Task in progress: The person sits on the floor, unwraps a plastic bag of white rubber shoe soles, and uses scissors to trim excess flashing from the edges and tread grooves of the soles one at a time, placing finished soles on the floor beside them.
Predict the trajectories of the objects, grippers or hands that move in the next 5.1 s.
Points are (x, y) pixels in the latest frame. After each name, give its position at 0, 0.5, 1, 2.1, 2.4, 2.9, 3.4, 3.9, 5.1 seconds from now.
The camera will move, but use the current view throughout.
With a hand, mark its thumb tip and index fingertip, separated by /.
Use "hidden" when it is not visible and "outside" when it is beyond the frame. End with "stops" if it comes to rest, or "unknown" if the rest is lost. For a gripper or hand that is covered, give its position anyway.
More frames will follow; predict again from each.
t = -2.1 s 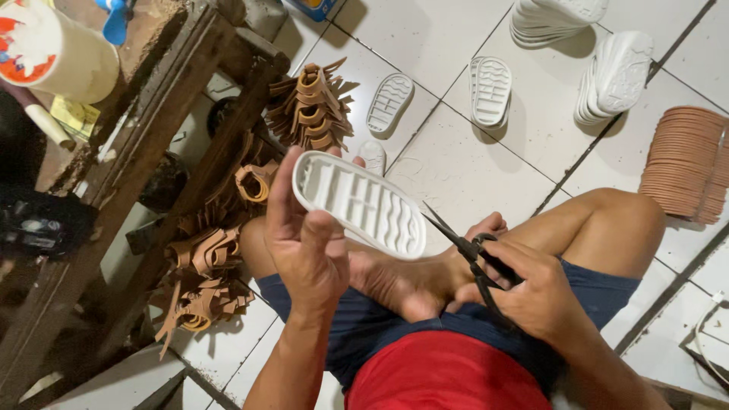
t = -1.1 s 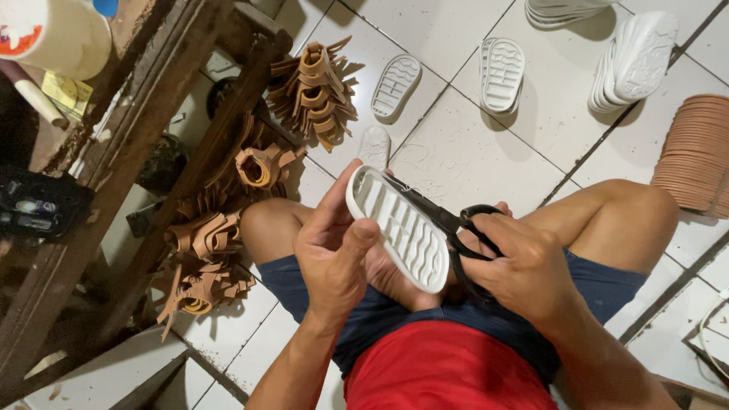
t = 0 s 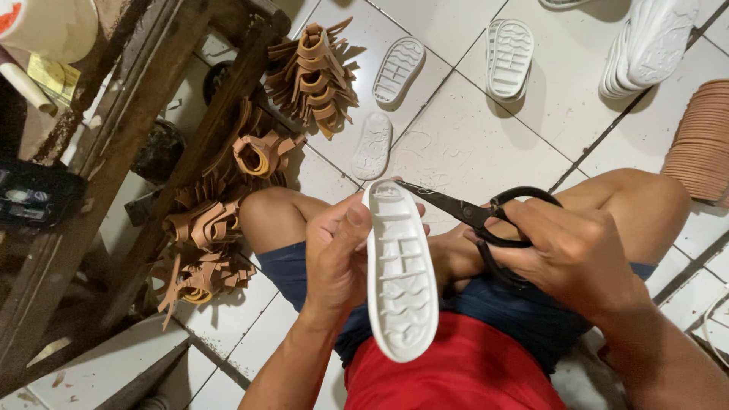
black scissors: (474, 215) (476, 214) (474, 218) (482, 240) (469, 240) (447, 232) (477, 216) (473, 231) (471, 223)
white rubber shoe sole: (400, 269) (378, 278) (334, 185) (336, 242) (360, 221) (388, 284) (413, 234) (415, 232) (395, 287)
left hand: (356, 208)/(403, 198) (404, 263)/(418, 232) (346, 213)/(367, 162) (413, 274)/(384, 210) (406, 282)/(391, 215) (394, 351)/(427, 266) (367, 233)/(371, 148) (384, 247)/(374, 171) (355, 224)/(412, 231)
right hand: (486, 230)/(499, 238) (450, 244)/(445, 224) (467, 252)/(459, 228) (476, 276)/(516, 266) (465, 278)/(500, 265) (464, 265)/(478, 239) (475, 260)/(469, 241) (494, 259)/(508, 250) (486, 236)/(515, 240)

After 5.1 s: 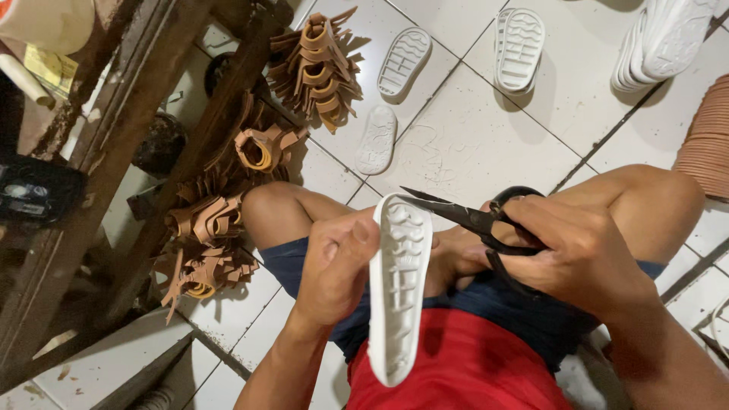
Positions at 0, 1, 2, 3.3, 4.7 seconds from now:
black scissors: (477, 221) (488, 189) (469, 232) (477, 217) (505, 192)
white rubber shoe sole: (400, 287) (405, 258) (352, 254) (403, 218) (426, 214)
left hand: (360, 223)/(417, 229) (428, 226)/(423, 184) (408, 293)/(362, 187) (403, 199)/(426, 186) (384, 227)/(367, 169)
right hand: (492, 234)/(522, 238) (465, 233)/(458, 235) (455, 287)/(497, 235) (451, 260)/(452, 239) (469, 228)/(479, 228)

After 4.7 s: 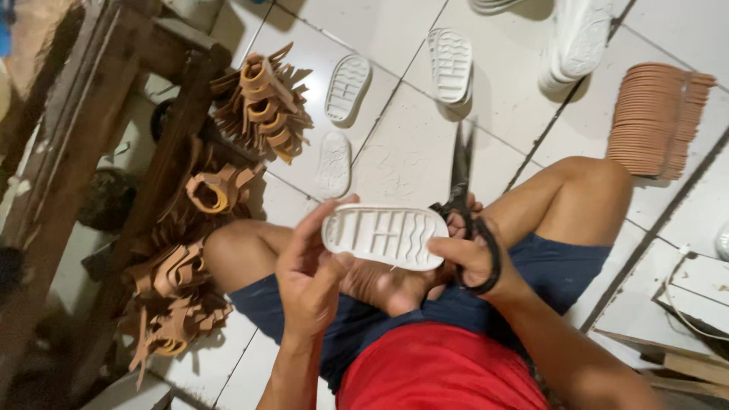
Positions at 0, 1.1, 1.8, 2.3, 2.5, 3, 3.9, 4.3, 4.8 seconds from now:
black scissors: (459, 199) (422, 207) (436, 246) (423, 237) (422, 230) (422, 232) (440, 246) (450, 245) (439, 243)
white rubber shoe sole: (384, 236) (450, 65) stops
white rubber shoe sole: (346, 87) (368, 217) (343, 223) (362, 237) (372, 254) (357, 292) (285, 256) (288, 264) (308, 253)
left hand: (345, 254)/(321, 199) (335, 201)/(333, 187) (301, 223)/(297, 170) (334, 240)/(327, 189) (336, 241)/(343, 196) (318, 244)/(372, 237) (346, 286)/(309, 206) (357, 300)/(306, 211) (361, 289)/(326, 213)
right hand: (432, 240)/(442, 237) (410, 232)/(406, 224) (438, 285)/(446, 250) (434, 259)/(439, 246) (437, 254)/(444, 241) (425, 263)/(447, 248) (439, 297)/(458, 256) (444, 286)/(474, 257) (433, 280)/(477, 266)

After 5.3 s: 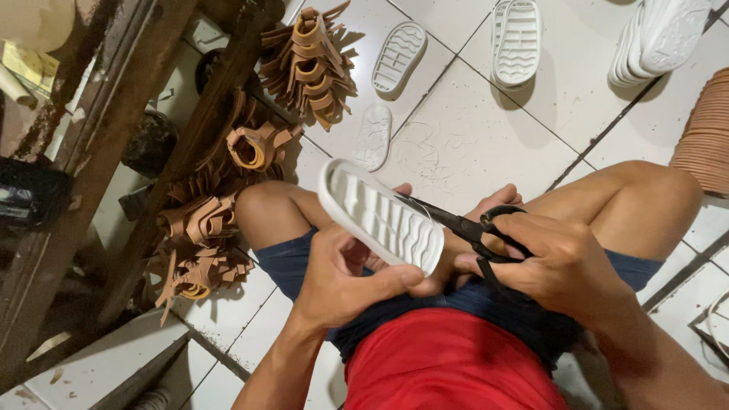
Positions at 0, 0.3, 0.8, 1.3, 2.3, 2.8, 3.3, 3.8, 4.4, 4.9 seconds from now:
black scissors: (472, 231) (450, 225) (467, 222) (478, 225) (473, 224) (470, 217) (482, 173) (476, 244) (480, 245) (497, 221)
white rubber shoe sole: (382, 219) (385, 234) (401, 277) (410, 229) (413, 282) (365, 291) (372, 211) (315, 229) (337, 238) (369, 227)
left hand: (414, 279)/(412, 215) (418, 308)/(422, 254) (396, 349)/(432, 260) (369, 222)/(363, 156) (362, 226)/(395, 193) (391, 212)/(423, 226) (406, 230)/(405, 179) (379, 245)/(337, 170) (397, 271)/(363, 191) (399, 261)/(404, 214)
right hand: (466, 264)/(494, 259) (461, 253)/(482, 258) (454, 243)/(461, 232) (469, 265)/(466, 237) (497, 240)/(515, 242) (449, 259)/(447, 234) (469, 205)/(450, 212) (468, 304)/(486, 262) (473, 287)/(503, 264) (474, 246)/(484, 221)

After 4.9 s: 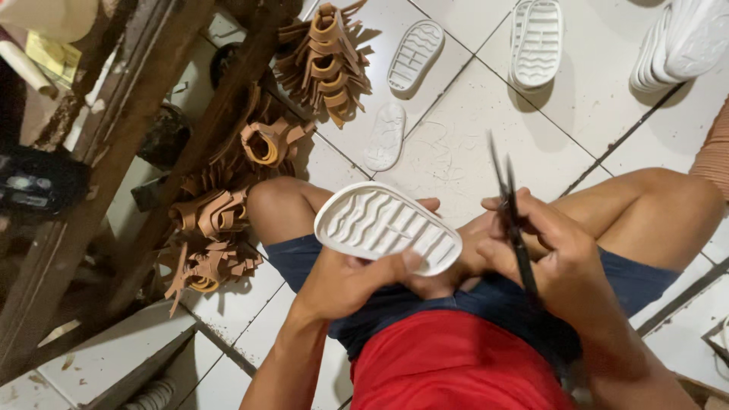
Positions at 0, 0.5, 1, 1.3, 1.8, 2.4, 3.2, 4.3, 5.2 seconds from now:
black scissors: (513, 225) (503, 207) (497, 220) (525, 175) (499, 197) (489, 218) (481, 218) (501, 220) (504, 228)
white rubber shoe sole: (387, 228) (424, 223) (436, 216) (473, 158) (555, 44) stops
white rubber shoe sole: (415, 55) (415, 55) (415, 55) (415, 55) (420, 51) (383, 146) (438, 221) (425, 279) (358, 219)
left hand: (414, 263)/(420, 215) (381, 196)/(394, 181) (401, 197)/(407, 195) (422, 170)/(412, 144) (433, 73)/(416, 53) (325, 132)/(321, 91) (399, 210)/(395, 153) (382, 205)/(434, 209) (427, 247)/(383, 170)
right hand: (488, 250)/(499, 225) (478, 250)/(472, 243) (473, 246)/(468, 247) (501, 179)/(505, 188) (476, 204)/(474, 208) (484, 246)/(494, 214) (489, 242)/(499, 239) (520, 236)/(544, 238) (499, 266)/(488, 239)

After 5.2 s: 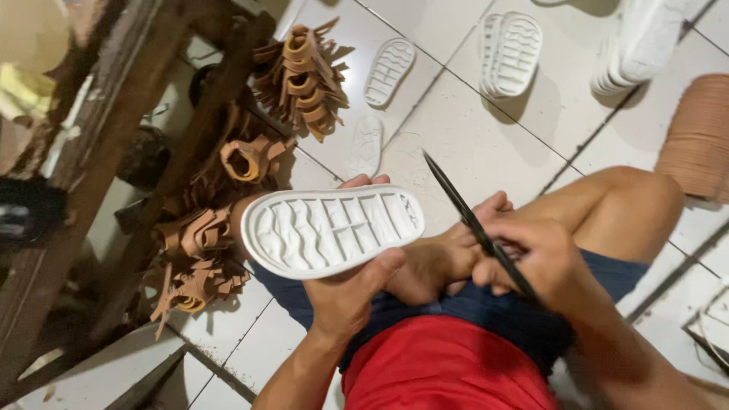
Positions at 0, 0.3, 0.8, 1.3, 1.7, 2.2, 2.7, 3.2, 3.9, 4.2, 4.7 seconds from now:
black scissors: (478, 231) (478, 242) (468, 246) (443, 252) (469, 211) (468, 241) (468, 239) (466, 236) (469, 195) (466, 226) (461, 241)
white rubber shoe sole: (333, 230) (331, 245) (362, 224) (354, 294) (418, 241) (403, 241) (409, 279) (386, 296) (385, 274) (348, 225) (349, 269)
left hand: (401, 253)/(357, 181) (411, 270)/(341, 185) (405, 281)/(396, 226) (365, 378)/(412, 263) (363, 247)/(383, 171) (359, 239)/(363, 172) (367, 247)/(389, 199) (349, 227)/(407, 243) (427, 269)/(416, 211) (391, 255)/(365, 186) (415, 299)/(362, 202)
right hand: (475, 268)/(465, 243) (472, 291)/(506, 266) (463, 291)/(499, 269) (448, 288)/(466, 265) (468, 273)/(459, 257) (468, 282)/(491, 256) (477, 262)/(501, 260) (466, 261)/(506, 256) (450, 246)/(442, 242) (457, 260)/(447, 245) (445, 292)/(482, 238)

